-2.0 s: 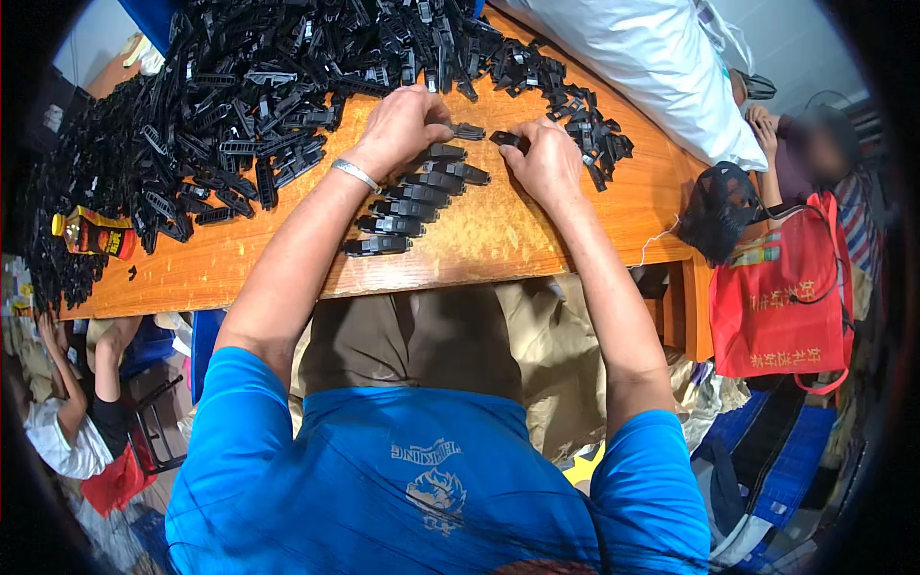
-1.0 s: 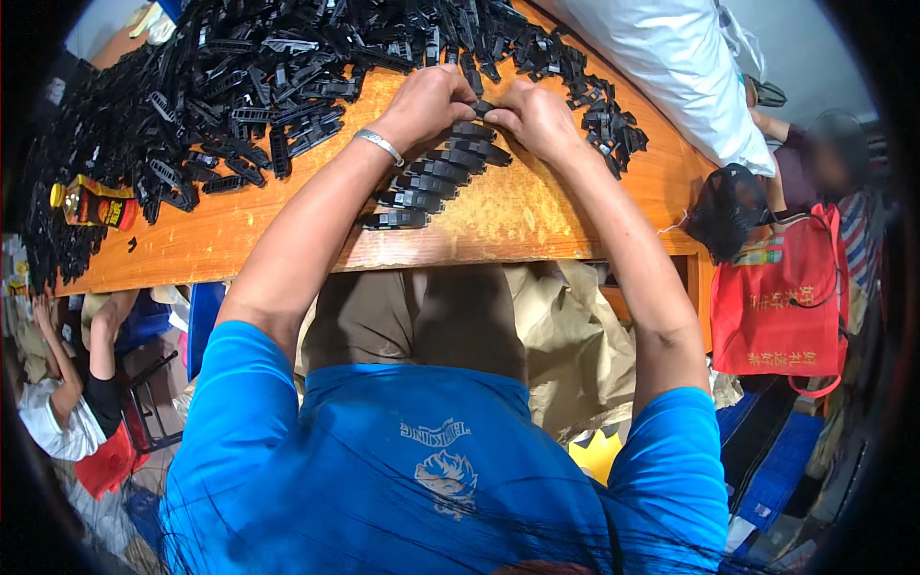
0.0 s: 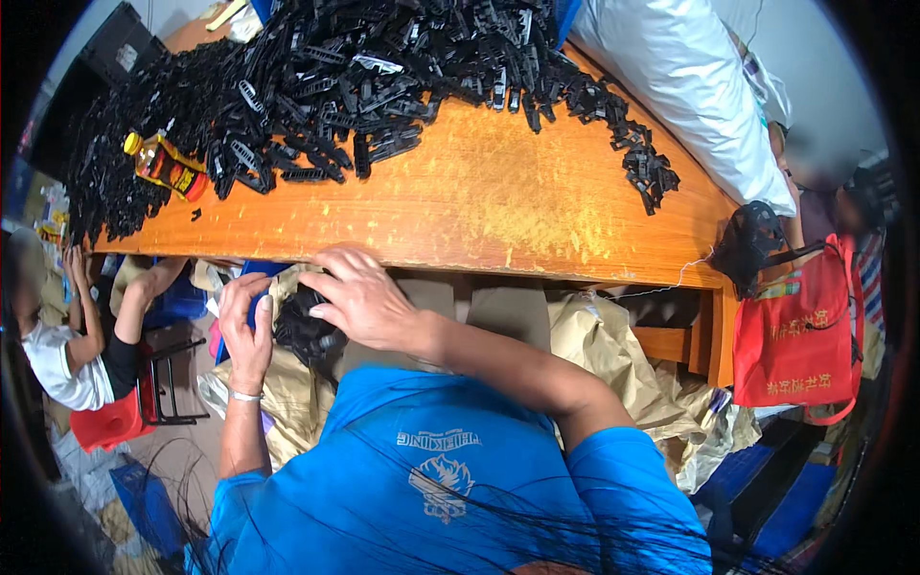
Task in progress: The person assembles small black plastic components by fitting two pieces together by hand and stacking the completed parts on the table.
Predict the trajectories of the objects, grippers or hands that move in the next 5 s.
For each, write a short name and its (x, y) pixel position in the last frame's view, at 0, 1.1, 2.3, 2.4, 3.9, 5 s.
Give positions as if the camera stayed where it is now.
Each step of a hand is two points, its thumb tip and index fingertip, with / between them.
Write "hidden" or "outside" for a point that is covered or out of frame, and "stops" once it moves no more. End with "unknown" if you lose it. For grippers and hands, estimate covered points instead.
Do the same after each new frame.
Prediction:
long black plastic clip body: hidden (464, 169) (464, 169) (464, 169) (494, 192) (483, 199)
small black plastic cap: hidden hidden hidden hidden (570, 158) (539, 180)
left hand: (272, 295)/(271, 281) (549, 94)/(544, 84) (524, 110)/(528, 93) (523, 112)/(527, 95) (498, 201)/(502, 187) (471, 211)/(471, 195)
right hand: (321, 311)/(309, 273) (592, 211)/(594, 191) (554, 91)/(557, 86) (552, 95)/(554, 90) (569, 167)/(579, 155) (552, 184)/(540, 168)

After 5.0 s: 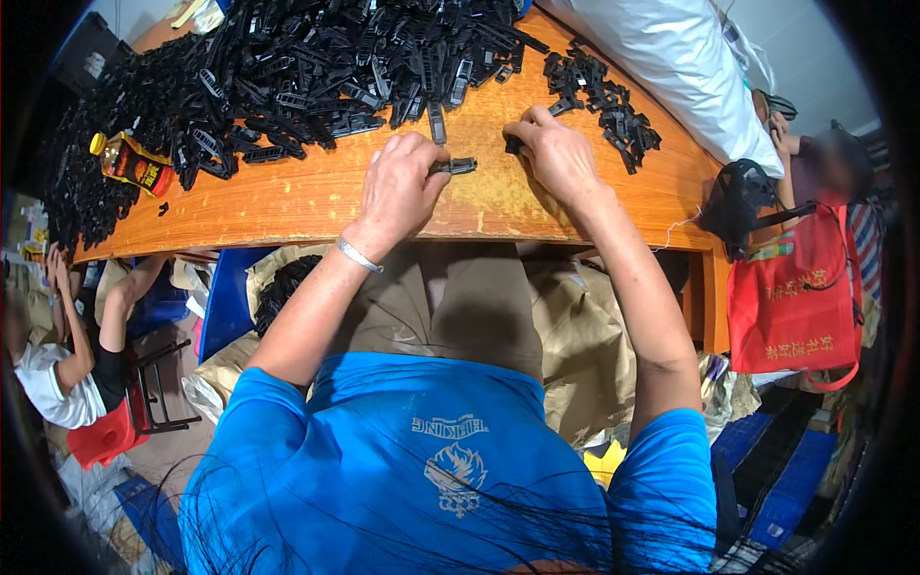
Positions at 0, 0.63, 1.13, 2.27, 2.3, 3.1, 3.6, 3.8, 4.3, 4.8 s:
long black plastic clip body: (456, 167) (455, 167) (458, 166) (337, 227) (318, 238) hidden hidden hidden hidden hidden
small black plastic cap: (513, 142) (493, 159) (480, 194) (358, 226) (338, 240) hidden hidden hidden hidden hidden
long black plastic clip body: (437, 122) (437, 122) (437, 122) (437, 122) (437, 122) (453, 159) (443, 163) (437, 166) (370, 193) hidden
small black plastic cap: hidden (531, 131) (531, 131) (531, 131) (531, 131) (533, 149) (507, 154) (461, 156) (390, 190) hidden
left hand: (441, 177)/(440, 159) (441, 173)/(442, 150) (459, 205)/(449, 196) (318, 235)/(322, 215) (296, 244)/(304, 222) (437, 173)/(435, 162) (425, 177)/(418, 165) (426, 179)/(420, 165) (359, 202)/(354, 191) (405, 125)/(395, 99)
right hand: (526, 145)/(513, 130) (494, 171)/(492, 151) (478, 207)/(477, 184) (470, 184)/(465, 168) (483, 175)/(478, 158) (519, 158)/(529, 144) (507, 166)/(512, 154) (467, 171)/(468, 154) (401, 204)/(400, 187) (564, 112)/(557, 99)

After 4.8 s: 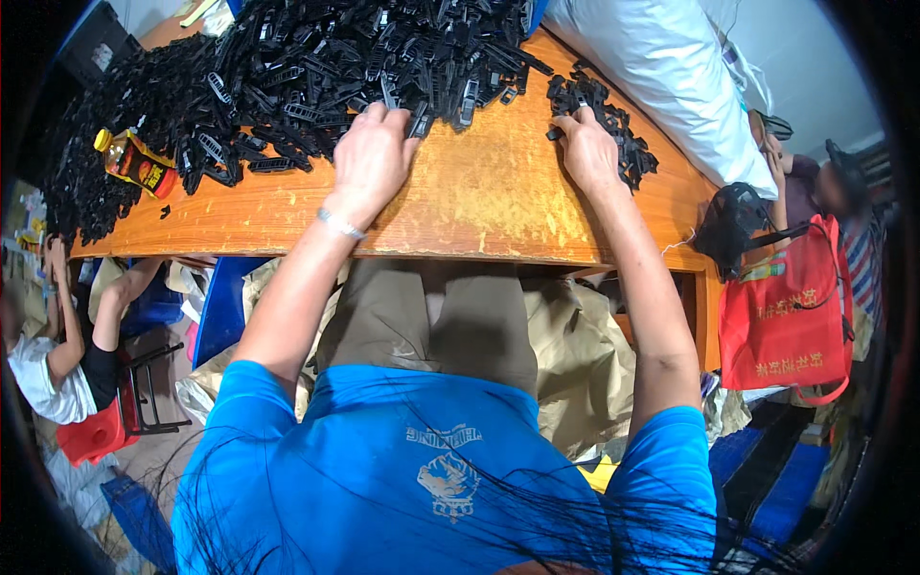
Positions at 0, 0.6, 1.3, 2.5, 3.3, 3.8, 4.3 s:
long black plastic clip body: hidden (451, 186) (448, 191) (302, 250) hidden hidden hidden
small black plastic cap: (555, 134) (518, 181) (497, 185) (321, 240) hidden hidden hidden
long black plastic clip body: hidden (413, 147) (413, 147) (413, 147) (441, 193) (432, 192) (278, 237)
small black plastic cap: hidden (556, 129) (556, 129) (556, 129) (492, 190) (455, 189) (293, 232)
left hand: (412, 142)/(404, 116) (437, 195)/(440, 174) (427, 202)/(423, 187) (277, 252)/(286, 235) (432, 201)/(433, 181) (422, 202)/(418, 189) (255, 252)/(262, 230)
right hand: (566, 135)/(559, 121) (534, 181)/(528, 164) (497, 195)/(502, 176) (478, 178)/(478, 161) (496, 200)/(499, 183) (464, 198)/(461, 185) (544, 170)/(544, 157)

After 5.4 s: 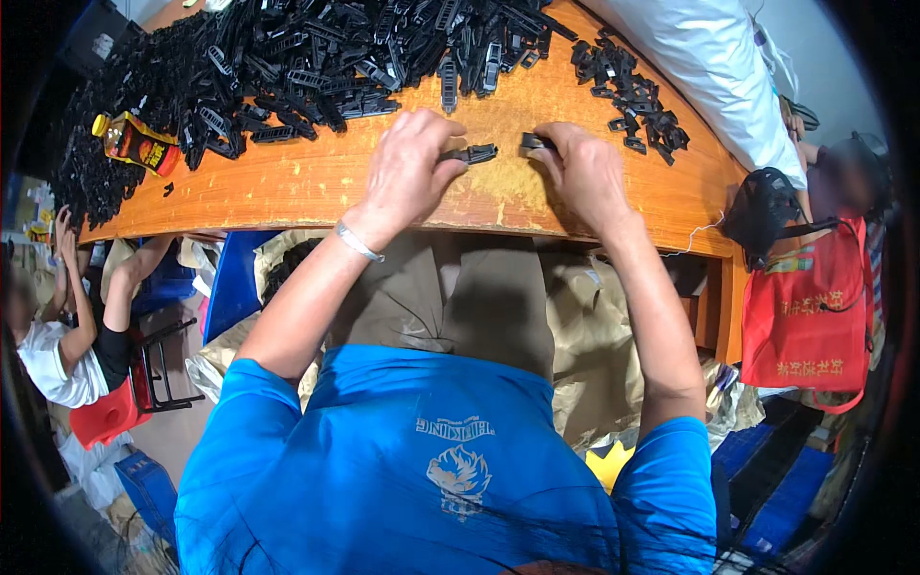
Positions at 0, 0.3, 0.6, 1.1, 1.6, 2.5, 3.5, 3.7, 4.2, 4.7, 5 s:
small black plastic cap: (535, 142) (491, 148) (473, 150) hidden hidden hidden hidden hidden hidden hidden hidden
long black plastic clip body: (448, 86) (448, 86) (448, 86) (448, 86) (448, 80) (432, 140) (415, 153) (315, 200) hidden hidden hidden
small black plastic cap: hidden hidden hidden hidden (547, 141) (530, 163) (432, 150) (334, 196) hidden hidden hidden
long black plastic clip body: hidden hidden hidden hidden hidden (465, 81) (465, 81) (465, 81) (467, 81) (475, 142) (465, 149)
small black plastic cap: hidden hidden hidden hidden hidden hidden hidden hidden hidden (543, 163) (491, 146)
left hand: (460, 164)/(462, 139) (450, 169)/(443, 154) (456, 162)/(447, 153) (303, 182)/(304, 152) (456, 109)/(440, 85) (418, 129)/(407, 120) (414, 165)/(402, 154) (289, 217)/(291, 197) (468, 106)/(456, 77) (453, 151)/(455, 134) (452, 162)/(450, 149)
right hand: (542, 153)/(541, 140) (494, 159)/(494, 143) (479, 158)/(481, 146) (621, 132)/(612, 120) (546, 154)/(551, 138) (534, 176)/(537, 162) (439, 161)/(448, 154) (527, 153)/(527, 143) (633, 143)/(633, 134) (547, 172)/(551, 159) (496, 158)/(496, 141)

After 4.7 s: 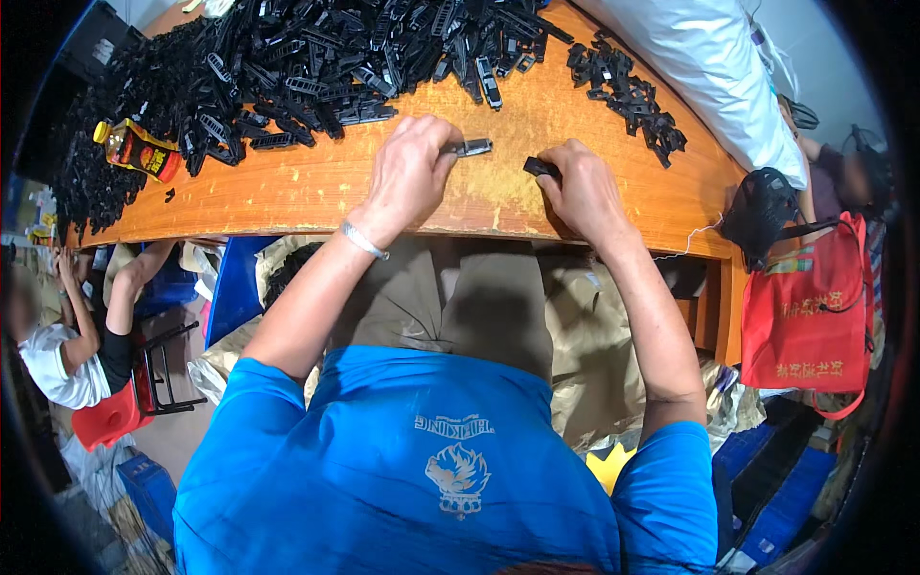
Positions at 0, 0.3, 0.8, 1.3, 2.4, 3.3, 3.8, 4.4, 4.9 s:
long black plastic clip body: (470, 147) (460, 154) (439, 154) hidden hidden hidden hidden hidden hidden
small black plastic cap: (539, 167) (486, 151) (456, 151) hidden hidden hidden hidden hidden hidden
long black plastic clip body: hidden hidden hidden hidden (500, 147) (482, 146) (421, 151) hidden hidden
small black plastic cap: hidden hidden hidden (598, 94) (546, 158) (507, 142) (441, 142) hidden hidden
left hand: (449, 156)/(450, 139) (447, 166)/(445, 154) (439, 166)/(433, 155) (388, 131)/(407, 113) (491, 150)/(490, 139) (464, 156)/(461, 143) (413, 163)/(409, 151) (253, 238)/(249, 218) (464, 96)/(438, 92)
right hand: (543, 175)/(547, 162) (491, 163)/(491, 145) (462, 160)/(462, 148) (609, 112)/(609, 99) (528, 164)/(537, 139) (511, 152)/(512, 140) (447, 151)/(447, 138) (586, 136)/(583, 126) (596, 125)/(603, 122)

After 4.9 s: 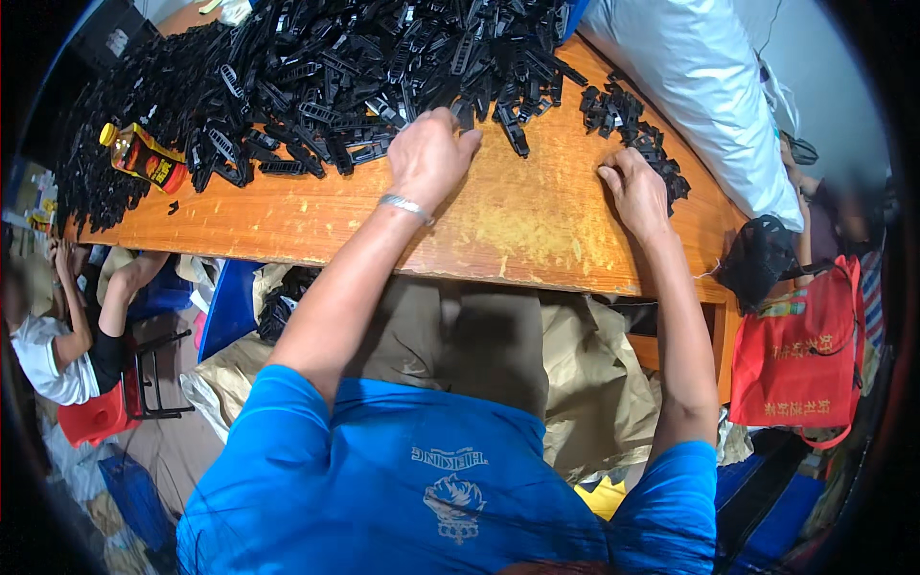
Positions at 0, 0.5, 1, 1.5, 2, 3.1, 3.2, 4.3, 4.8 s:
long black plastic clip body: (463, 115) (489, 194) (479, 201) (378, 239) hidden hidden hidden hidden hidden
small black plastic cap: hidden (548, 216) (510, 196) (397, 239) hidden hidden hidden hidden hidden
long black plastic clip body: (512, 131) (512, 131) (512, 131) (512, 131) (519, 140) (492, 186) (491, 186) hidden hidden
small black plastic cap: hidden hidden hidden hidden (588, 126) (519, 182) (518, 182) hidden hidden
left hand: (476, 137)/(450, 130) (476, 202)/(472, 183) (466, 209)/(459, 193) (354, 250)/(355, 233) (493, 147)/(517, 127) (481, 195)/(475, 184) (480, 195)/(475, 184) (514, 130)/(525, 117) (522, 140)/(524, 129)
right hand: (603, 171)/(610, 168) (545, 226)/(552, 206) (509, 207)/(509, 184) (481, 218)/(484, 201) (590, 131)/(587, 117) (522, 192)/(521, 176) (522, 191)/(522, 175) (551, 121)/(565, 111) (558, 171)/(558, 151)

